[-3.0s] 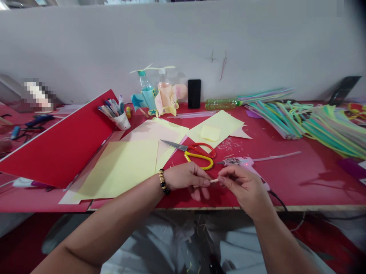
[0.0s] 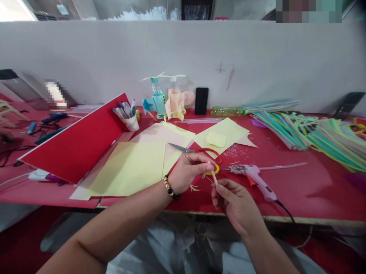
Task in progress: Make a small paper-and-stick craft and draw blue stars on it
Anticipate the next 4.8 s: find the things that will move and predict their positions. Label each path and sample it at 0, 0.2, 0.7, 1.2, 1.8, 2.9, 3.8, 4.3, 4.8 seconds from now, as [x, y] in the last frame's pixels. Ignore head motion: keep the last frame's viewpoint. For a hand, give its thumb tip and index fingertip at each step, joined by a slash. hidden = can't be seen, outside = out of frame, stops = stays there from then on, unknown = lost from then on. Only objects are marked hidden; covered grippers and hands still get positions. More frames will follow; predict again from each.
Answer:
thin pale pink stick: [214, 177] [214, 173] [213, 175] [213, 177] [208, 175] [197, 156] stops
small yellow paper piece: [216, 139] [216, 139] [216, 139] [216, 139] [216, 139] [216, 139] [216, 139] [222, 131] [214, 133]
left hand: [214, 168]/[213, 165] [215, 166]/[214, 159] [213, 162]/[209, 160] [211, 162]/[211, 161] [205, 155]/[205, 156] [191, 142]/[191, 144] stops
right hand: [217, 185]/[217, 186] [217, 185]/[215, 187] [216, 185]/[213, 185] [216, 185]/[213, 189] [213, 182]/[208, 185] unknown

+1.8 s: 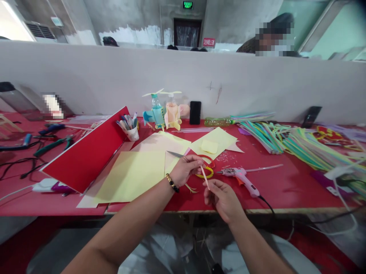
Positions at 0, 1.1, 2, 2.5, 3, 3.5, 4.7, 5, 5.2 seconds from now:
thin pale pink stick: [205, 177] [195, 162] [195, 162] [196, 162] [195, 162] [192, 155] [187, 149] [213, 132] hidden
small yellow paper piece: [209, 147] [209, 147] [209, 147] [214, 139] [208, 142] [198, 146] [188, 151] [213, 140] [214, 142]
left hand: [202, 161]/[201, 161] [190, 150]/[190, 152] [191, 151]/[190, 152] [190, 151]/[190, 152] [190, 150]/[190, 152] [185, 147]/[184, 149] [182, 145]/[180, 144] stops

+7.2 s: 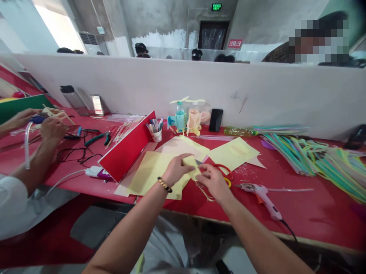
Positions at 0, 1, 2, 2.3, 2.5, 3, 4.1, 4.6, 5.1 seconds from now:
small yellow paper piece: [192, 167] [171, 172] [171, 172] hidden hidden hidden hidden hidden hidden
large yellow paper sheet: [156, 174] [159, 172] [157, 175] [156, 175] [157, 172] [154, 171] [155, 168] [155, 164] [155, 165]
pale pink paper sheet: [176, 147] [176, 147] [176, 147] [176, 147] [176, 147] [176, 161] [171, 173] [171, 173] [185, 193]
left hand: [193, 167]/[191, 155] [169, 207]/[170, 182] [168, 202]/[166, 183] [169, 207]/[167, 183] [160, 188]/[162, 187] [154, 182]/[155, 185] [158, 181]/[159, 179] [159, 175]/[160, 171] [162, 182]/[160, 165]
right hand: [197, 175]/[197, 169] [181, 196]/[180, 181] [186, 195]/[178, 179] [181, 196]/[175, 175] [177, 190]/[177, 168] [159, 214]/[162, 186] [162, 212]/[161, 208] [159, 210]/[158, 208] [212, 216]/[207, 220]

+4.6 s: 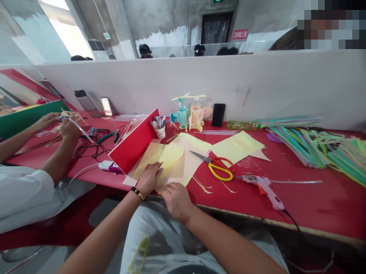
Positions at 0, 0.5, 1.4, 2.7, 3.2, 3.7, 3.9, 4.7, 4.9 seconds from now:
large yellow paper sheet: [158, 158] [159, 158] [166, 159] stops
pale pink paper sheet: [174, 167] [187, 184] hidden [218, 211] [213, 213] [211, 210] [208, 209] [221, 190] [227, 178]
yellow paper sheet: [194, 155] [194, 155] [194, 155] hidden [185, 141] stops
red and yellow scissors: [215, 164] [215, 164] [215, 164] [215, 164] [225, 163] [217, 124] [203, 104] [175, 146] [174, 148]
left hand: [162, 168]/[163, 164] [165, 174]/[164, 159] [168, 150]/[165, 132] unknown
right hand: [163, 198]/[162, 196] [211, 203]/[206, 207] unknown

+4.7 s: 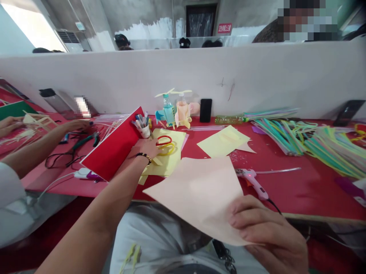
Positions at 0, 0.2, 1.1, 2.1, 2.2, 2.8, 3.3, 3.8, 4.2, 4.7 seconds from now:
pale pink paper sheet: [201, 193] [207, 180] [194, 168] [193, 167] stops
left hand: [163, 150]/[158, 145] [161, 146]/[158, 140] [173, 197]/[177, 184] [173, 185]/[171, 184] [173, 185]/[170, 186] [175, 189]/[171, 190] [174, 192]/[170, 194] [173, 191]/[169, 196] stops
right hand: [249, 251]/[245, 242] [246, 226]/[242, 219] [219, 196]/[217, 199] [216, 187]/[220, 191] stops

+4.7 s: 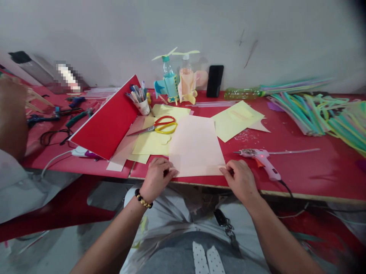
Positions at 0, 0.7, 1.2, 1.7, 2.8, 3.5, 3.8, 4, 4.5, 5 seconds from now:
left hand: [176, 170]/[171, 175] [175, 170]/[174, 173] [177, 172]/[185, 164] [186, 186]/[201, 172] [189, 188]/[202, 174] [160, 192]/[175, 176] [157, 194]/[171, 177] [158, 193]/[168, 173] [207, 192]/[212, 176] [168, 187]/[178, 172]
right hand: [222, 168]/[229, 174] [221, 168]/[230, 174] [221, 168]/[227, 167] [221, 169]/[223, 168] [206, 191]/[203, 173] [221, 191]/[220, 173] [228, 191]/[228, 174] [226, 192]/[229, 173] [214, 192]/[206, 173] [213, 190]/[206, 173]

